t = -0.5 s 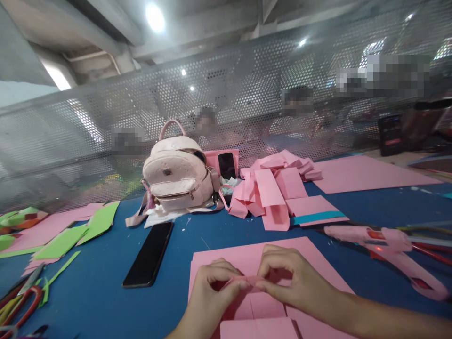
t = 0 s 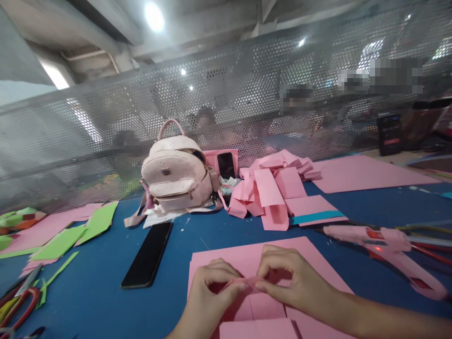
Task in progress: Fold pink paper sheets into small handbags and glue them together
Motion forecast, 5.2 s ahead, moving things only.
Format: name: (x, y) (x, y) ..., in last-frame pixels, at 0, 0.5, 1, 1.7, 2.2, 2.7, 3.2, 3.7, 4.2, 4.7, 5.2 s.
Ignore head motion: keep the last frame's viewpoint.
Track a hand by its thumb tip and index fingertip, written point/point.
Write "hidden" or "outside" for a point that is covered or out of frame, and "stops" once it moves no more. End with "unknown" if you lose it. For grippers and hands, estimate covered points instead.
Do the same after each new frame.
left hand: (249, 279)/(251, 291) (246, 279)/(248, 289) (244, 278)/(246, 285) (237, 276)/(238, 281) (235, 276)/(236, 278) (236, 277)/(236, 278) (232, 272)/(234, 276) (231, 272)/(232, 275) (230, 274)/(232, 276) (230, 271)/(231, 274) (231, 269)/(231, 273)

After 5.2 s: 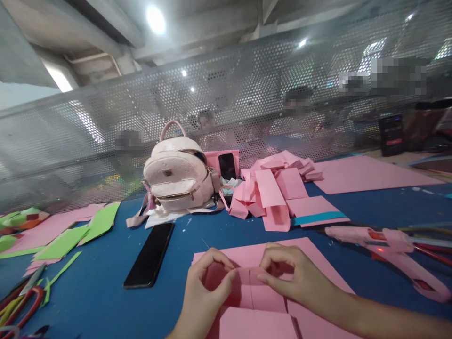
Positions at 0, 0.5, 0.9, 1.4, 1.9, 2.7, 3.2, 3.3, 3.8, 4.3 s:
pink paper handbag: (255, 304) (256, 304) (260, 304) (262, 305) (263, 305) (262, 305) (264, 303) (264, 302) (264, 305) (261, 312)
left hand: (233, 269)/(233, 273) (234, 267)/(232, 273) (241, 269)/(235, 276) (242, 269)/(235, 278) (241, 270)/(235, 279) (239, 271)/(236, 279) (233, 262)/(226, 272) (233, 262)/(226, 270) (241, 275)/(243, 279) (246, 277)/(247, 285)
right hand: (259, 274)/(269, 282) (258, 274)/(267, 282) (256, 267)/(264, 277) (255, 265)/(261, 275) (255, 265)/(262, 276) (256, 264)/(265, 274) (258, 260)/(267, 271) (259, 259)/(268, 270) (258, 267)/(268, 277) (255, 274)/(266, 283)

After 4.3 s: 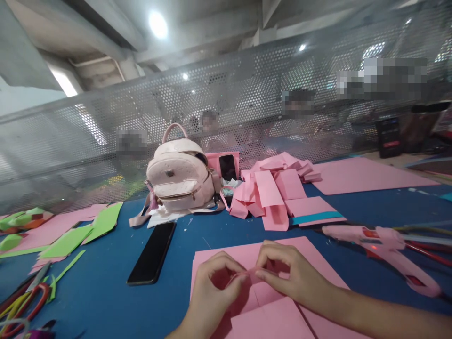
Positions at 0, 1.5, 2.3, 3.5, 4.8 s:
left hand: (245, 273)/(246, 280) (251, 281)/(249, 290) (255, 281)/(252, 291) (247, 276)/(248, 287) (239, 269)/(240, 279)
right hand: (254, 270)/(264, 278) (253, 278)/(261, 286) (255, 279)/(261, 284) (255, 271)/(263, 277) (257, 266)/(263, 272)

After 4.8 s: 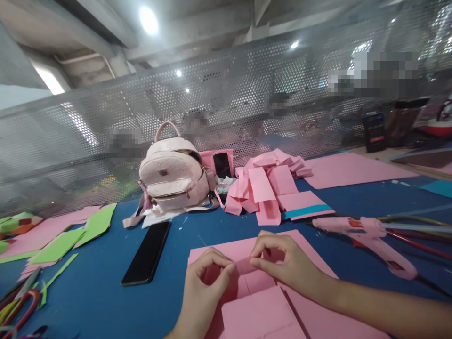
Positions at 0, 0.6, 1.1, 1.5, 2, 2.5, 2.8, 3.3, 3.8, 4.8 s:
left hand: (232, 263)/(233, 272) (233, 262)/(233, 273) (230, 259)/(230, 272) (231, 261)/(231, 272) (238, 268)/(236, 279) (244, 274)/(243, 281) (244, 279)/(244, 289) (244, 274)/(243, 283) (242, 272)/(241, 281) (242, 272)/(241, 280)
right hand: (249, 259)/(256, 264) (250, 257)/(257, 262) (250, 256)/(256, 262) (249, 256)/(256, 262) (250, 263)/(256, 269) (248, 273)/(255, 277) (248, 278)/(254, 282) (250, 273)/(248, 269) (254, 270)/(245, 261) (253, 268)/(246, 263)

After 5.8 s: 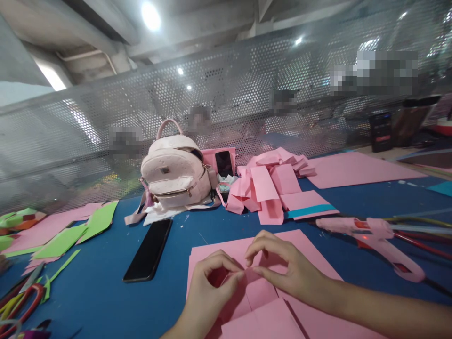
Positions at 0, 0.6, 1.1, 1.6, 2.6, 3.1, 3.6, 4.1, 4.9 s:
left hand: (244, 272)/(243, 280) (244, 271)/(244, 279) (251, 277)/(249, 285) (244, 275)/(245, 285) (251, 279)/(250, 286) (249, 280)/(249, 288) (241, 272)/(242, 283) (241, 272)/(242, 281) (240, 270)/(240, 279)
right hand: (255, 268)/(249, 263) (254, 267)/(249, 265) (252, 275)/(251, 268) (254, 263)/(257, 265) (253, 278)/(254, 279) (254, 278)/(255, 281) (254, 258)/(254, 266) (252, 263)/(259, 266) (253, 265)/(256, 268)

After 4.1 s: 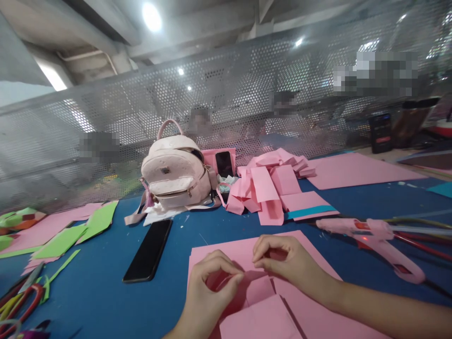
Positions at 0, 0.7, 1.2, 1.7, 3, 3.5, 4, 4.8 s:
pink paper handbag: (254, 305) (251, 306) (252, 312) (255, 325) (252, 270) (258, 282) (257, 281) (264, 298)
left hand: (242, 272)/(242, 282) (240, 270)/(241, 280) (236, 266)/(240, 274) (232, 267)/(243, 273) (262, 309)/(218, 235) outside/(229, 246) outside/(238, 249) outside/(263, 328)

